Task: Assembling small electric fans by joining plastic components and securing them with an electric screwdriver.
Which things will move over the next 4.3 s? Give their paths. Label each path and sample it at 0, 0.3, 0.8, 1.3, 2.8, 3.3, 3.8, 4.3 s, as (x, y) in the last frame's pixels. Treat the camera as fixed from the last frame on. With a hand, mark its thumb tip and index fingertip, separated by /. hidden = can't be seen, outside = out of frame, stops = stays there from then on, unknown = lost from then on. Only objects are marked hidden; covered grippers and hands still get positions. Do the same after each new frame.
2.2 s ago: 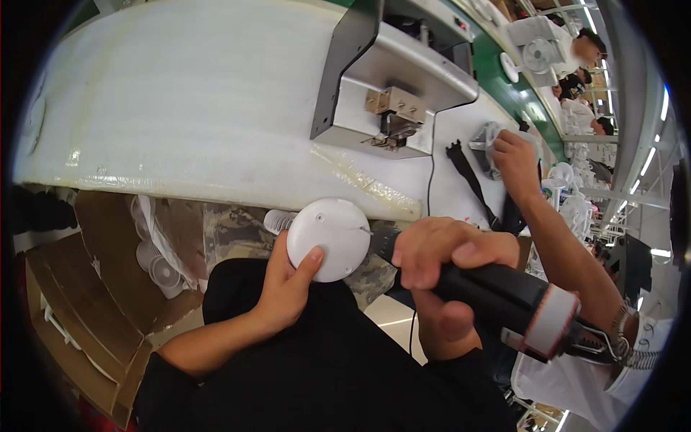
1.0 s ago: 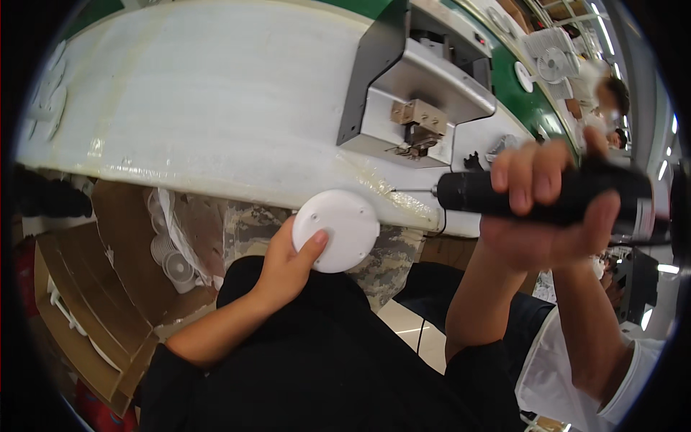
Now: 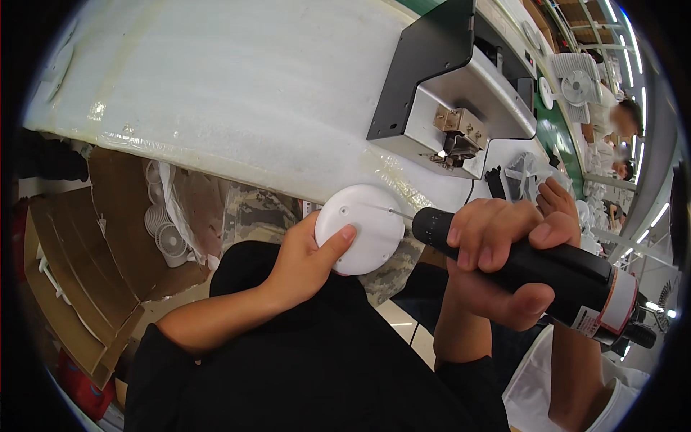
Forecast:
black electric screwdriver: (529, 270) (527, 263) (572, 281) (596, 240) (531, 248) (523, 252) (550, 294) (599, 240)
left hand: (350, 233)/(348, 224) (347, 228)/(348, 222) (345, 228)/(337, 205) (336, 238)/(338, 218) (350, 232)/(347, 228) (351, 233)/(350, 226) (341, 224)/(342, 220) (332, 227)/(333, 218)
right hand: (544, 322)/(550, 227) (517, 304)/(521, 224) (586, 313)/(606, 224) (621, 265)/(628, 193) (575, 308)/(569, 189) (520, 330)/(527, 211) (563, 343)/(594, 196) (626, 258)/(630, 183)

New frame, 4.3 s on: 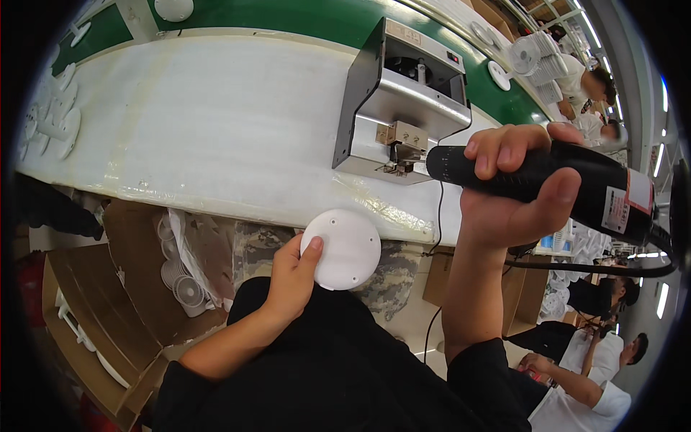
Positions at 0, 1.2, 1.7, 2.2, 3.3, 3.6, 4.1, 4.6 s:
small white desk fan: (340, 249) (345, 243) (348, 241) (337, 249) (327, 293) (335, 290) (327, 285) (328, 288)
black electric screwdriver: (545, 181) (428, 195) (398, 203) (527, 177) (467, 161) stops
left hand: (323, 247)/(325, 240) (335, 248)/(334, 247) (344, 245)/(344, 245) (323, 242)/(325, 237) (276, 291)/(302, 307) (298, 305)/(309, 310) (309, 292)/(307, 308) (298, 279)/(302, 307)
right hand: (577, 183)/(555, 113) (477, 243)/(409, 133) (459, 281)/(370, 142) (567, 174)/(543, 106) (449, 277)/(439, 251) (319, 342)/(344, 331) (308, 339)/(337, 333) (300, 339)/(326, 335)

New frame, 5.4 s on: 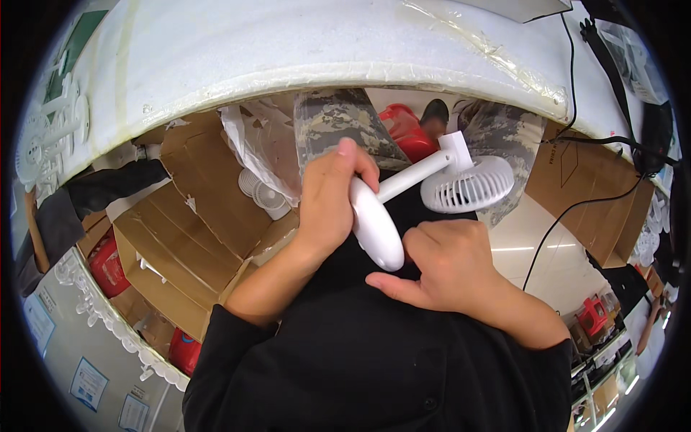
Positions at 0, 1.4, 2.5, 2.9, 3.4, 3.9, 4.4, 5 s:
small white desk fan: (416, 177) (428, 194) (432, 194) (429, 189) (436, 185) (407, 199) (418, 215) (335, 156)
left hand: (350, 149)/(372, 194) (377, 188)/(376, 215) (364, 168)/(373, 204) (345, 139)/(374, 183) (371, 180)/(378, 213) (303, 149)/(356, 219) (349, 154)/(380, 182) (308, 224)/(310, 180)
right hand: (386, 261)/(420, 255) (380, 250)/(408, 239) (379, 245)/(410, 240) (395, 246)/(426, 235) (374, 244)/(408, 229) (405, 276)/(424, 255) (439, 273)/(449, 253) (457, 34)/(399, 104)

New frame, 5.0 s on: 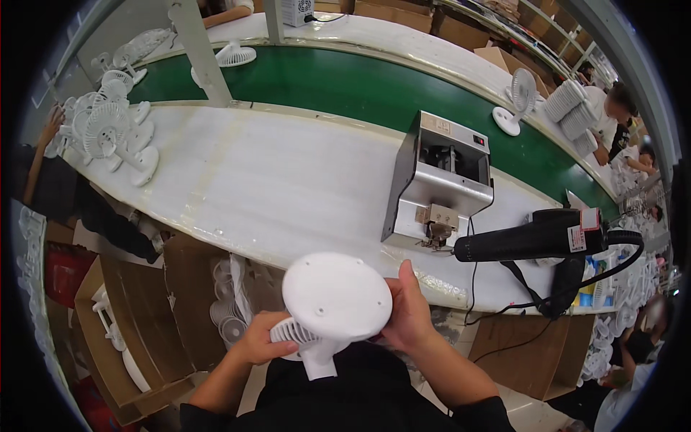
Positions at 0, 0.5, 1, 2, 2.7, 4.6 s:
small white desk fan: (326, 313) (322, 123) (303, 86) (286, 61) stops
left hand: (294, 347)/(300, 324) (277, 136)/(277, 105) (284, 77)/(281, 70) (364, 90)/(394, 84) (213, 41)/(249, 23) unknown
right hand: (397, 265)/(363, 296) (396, 313)/(383, 335) (394, 312)/(387, 325) (393, 299)/(398, 306) (398, 306)/(404, 312) (372, 293)/(377, 299)

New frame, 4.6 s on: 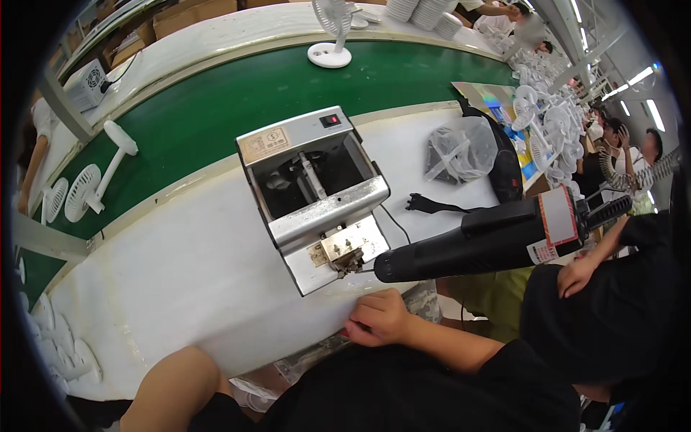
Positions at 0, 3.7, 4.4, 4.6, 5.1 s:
right hand: (350, 318)/(358, 321) (363, 317)/(371, 319) (336, 308)/(344, 310) (332, 308)/(340, 311) (328, 319)/(340, 322)

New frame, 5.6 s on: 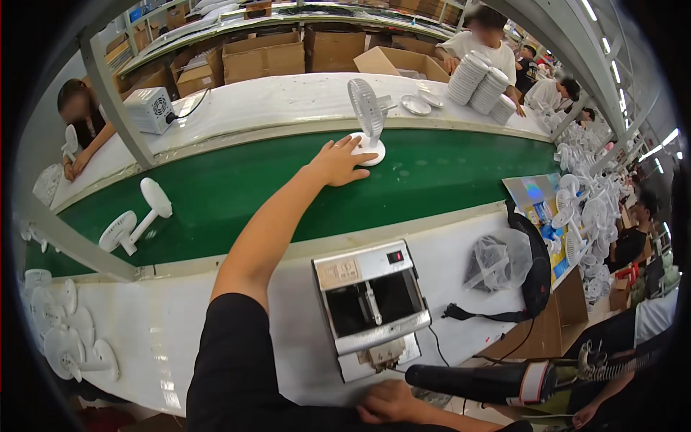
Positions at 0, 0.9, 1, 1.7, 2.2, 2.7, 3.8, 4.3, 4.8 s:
black electric screwdriver: (486, 382) (486, 382) (486, 382) (486, 382) (486, 382) (486, 382) (531, 258) (527, 245) (530, 251)
small white desk fan: (367, 124) (151, 296) (177, 413) (365, 393) (375, 389) (371, 392) hidden hidden (387, 394)
left hand: (361, 174)/(369, 154) (151, 237)/(156, 202) (141, 344)/(147, 289) (357, 399)/(352, 380) (370, 400)/(369, 385) (370, 403)/(368, 388) unknown
right hand: (359, 405)/(370, 407) (365, 373)/(373, 374) (369, 373)/(375, 374) (393, 383)/(391, 384) (398, 371)/(398, 372) (505, 325)/(504, 265) (581, 317)/(543, 263) (585, 293)/(539, 248) (590, 272)/(538, 234)

